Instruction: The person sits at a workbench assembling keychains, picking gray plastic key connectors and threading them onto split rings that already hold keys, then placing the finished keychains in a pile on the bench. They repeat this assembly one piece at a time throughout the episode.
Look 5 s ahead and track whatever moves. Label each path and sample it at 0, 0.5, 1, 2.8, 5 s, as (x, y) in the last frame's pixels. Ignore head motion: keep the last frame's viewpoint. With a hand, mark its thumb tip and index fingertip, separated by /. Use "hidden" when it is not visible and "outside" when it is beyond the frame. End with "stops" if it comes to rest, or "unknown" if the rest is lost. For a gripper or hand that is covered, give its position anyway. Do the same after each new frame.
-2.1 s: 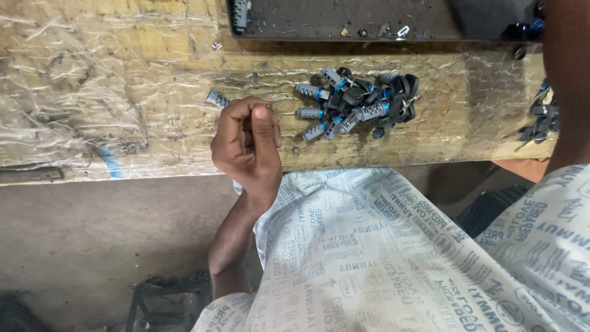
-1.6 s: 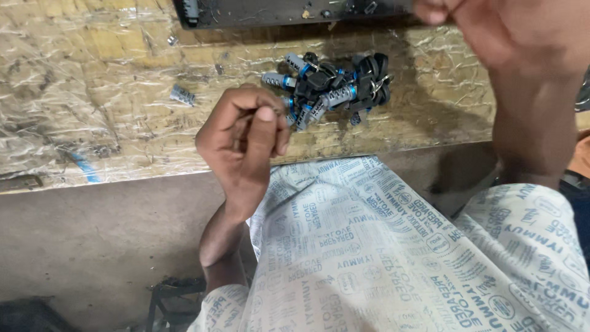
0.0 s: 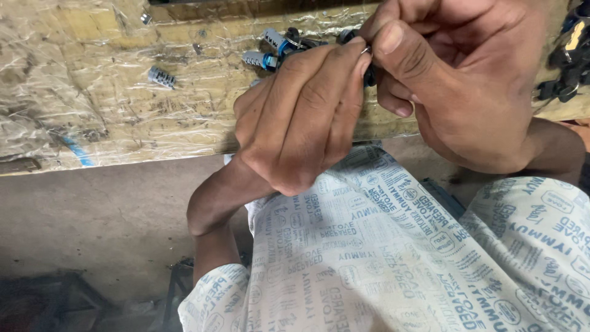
tiny metal clip with spring: (366, 49) outside (316, 22) hidden (242, 110)
left hand: (354, 51)/(350, 38) (293, 5)/(308, 31) (300, 24)/(308, 31) (243, 76)/(249, 72) (228, 107)/(242, 117)

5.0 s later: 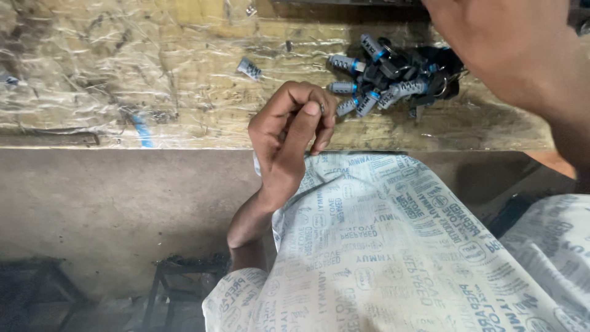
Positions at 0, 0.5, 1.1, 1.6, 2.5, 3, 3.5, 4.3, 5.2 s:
gray slotted lock cylinder: hidden (454, 144) (447, 135) (449, 135) (295, 109) (304, 103) (399, 146) (413, 177) (373, 153)
tiny metal clip with spring: (322, 109) (398, 136) hidden hidden hidden hidden hidden hidden hidden
left hand: (309, 105)/(320, 116) (383, 126)/(387, 142) (394, 117)/(389, 127) (386, 128)/(382, 117) (275, 108)/(263, 103) (285, 104)/(276, 101) (367, 147)/(364, 135) (393, 180)/(398, 171) (357, 153)/(351, 125)
right hand: (439, 20)/outside (409, 135)/(421, 110) (401, 124)/(420, 114) (395, 130)/(420, 121) unknown

